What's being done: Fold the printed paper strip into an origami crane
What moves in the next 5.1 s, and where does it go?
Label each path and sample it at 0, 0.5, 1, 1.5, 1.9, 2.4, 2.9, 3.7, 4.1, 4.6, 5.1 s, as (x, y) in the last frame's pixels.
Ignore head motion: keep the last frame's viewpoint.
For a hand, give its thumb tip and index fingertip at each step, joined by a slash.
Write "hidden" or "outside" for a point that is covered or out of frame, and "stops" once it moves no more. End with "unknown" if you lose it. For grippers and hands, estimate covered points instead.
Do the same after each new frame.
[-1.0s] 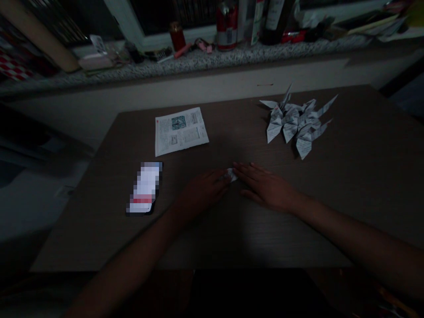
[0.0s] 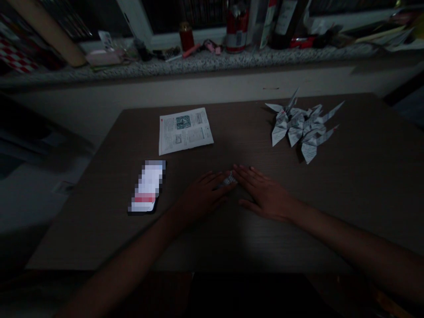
folded newsprint origami crane: (231, 179) (235, 177) (236, 177) (236, 177) (234, 176) (232, 177) (231, 177) (228, 176) (229, 175) (229, 174) (240, 184)
left hand: (227, 198)/(235, 185) (226, 198)/(236, 185) (226, 198)/(236, 185) (224, 195)/(235, 184) (224, 196)/(233, 181) (225, 196)/(233, 180) (223, 198)/(235, 183) (223, 192)/(230, 177) (223, 193)/(231, 178) (212, 175)/(210, 166) (226, 168)/(220, 163)
right hand: (238, 202)/(231, 173) (251, 192)/(243, 167) (256, 191)/(247, 177) (252, 191)/(245, 177) (245, 196)/(234, 176) (243, 200)/(231, 178) (242, 201)/(232, 177) (246, 192)/(235, 180) (238, 179)/(232, 170) (236, 181)/(234, 170) (237, 185)/(237, 178)

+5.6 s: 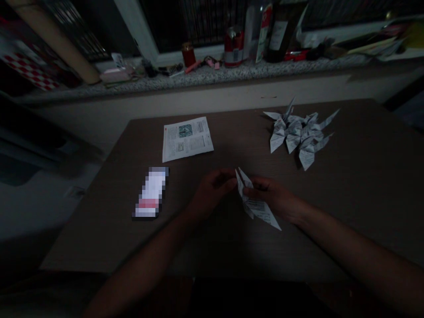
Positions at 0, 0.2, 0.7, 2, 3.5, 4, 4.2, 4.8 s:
folded newsprint origami crane: (254, 201) (254, 205) (257, 206) (258, 202) (259, 204) (260, 206) (256, 205) (246, 188)
left hand: (237, 181)/(236, 177) (240, 184)/(238, 177) (238, 184)/(237, 180) (239, 187)/(241, 186) (244, 188)/(242, 189) (244, 189)/(241, 193) (241, 186)/(239, 189) (238, 183)/(237, 181)
right hand: (244, 192)/(242, 191) (242, 194)/(241, 193) (242, 190)/(240, 190) (243, 185)/(242, 185) (245, 182)/(245, 185) (242, 183)/(243, 187) stops

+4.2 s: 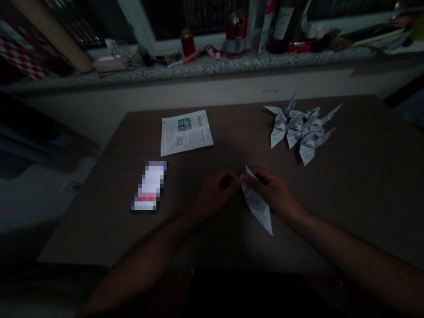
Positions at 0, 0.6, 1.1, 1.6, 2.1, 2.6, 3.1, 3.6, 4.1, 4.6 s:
folded newsprint origami crane: (256, 200) (246, 183) (242, 176) (235, 171) (240, 174) (241, 180) (241, 178) stops
left hand: (241, 181)/(238, 184) (238, 177)/(236, 176) (242, 182)/(238, 182) (234, 175)/(227, 179) (244, 190)/(240, 174) (233, 175)/(231, 176) (229, 173)/(228, 175) stops
right hand: (243, 176)/(241, 180) (242, 179)/(240, 179) (244, 177)/(242, 179) (244, 177)/(249, 173) (245, 175)/(246, 179) (246, 174)/(250, 180) (248, 172)/(252, 178) (250, 171)/(254, 178) (250, 170)/(251, 178) (252, 172)/(249, 174)

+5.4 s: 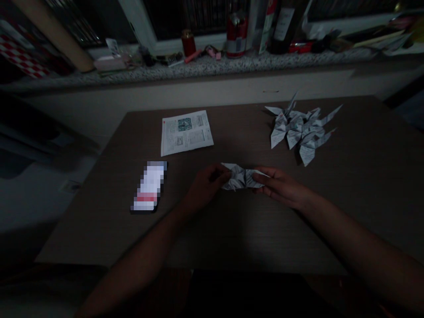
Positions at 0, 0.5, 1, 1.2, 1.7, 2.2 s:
folded newsprint origami crane: (241, 178) (241, 177) (242, 181) (244, 185) (245, 186) (268, 152)
left hand: (231, 174)/(229, 176) (227, 171)/(226, 173) (229, 174)/(228, 176) (231, 176)/(231, 179) (223, 167)/(224, 164) (227, 179)/(228, 173)
right hand: (251, 176)/(246, 176) (254, 170)/(252, 175) (252, 171)/(246, 169) (251, 181)/(242, 167) (252, 180)/(251, 178) (278, 149)/(281, 150)

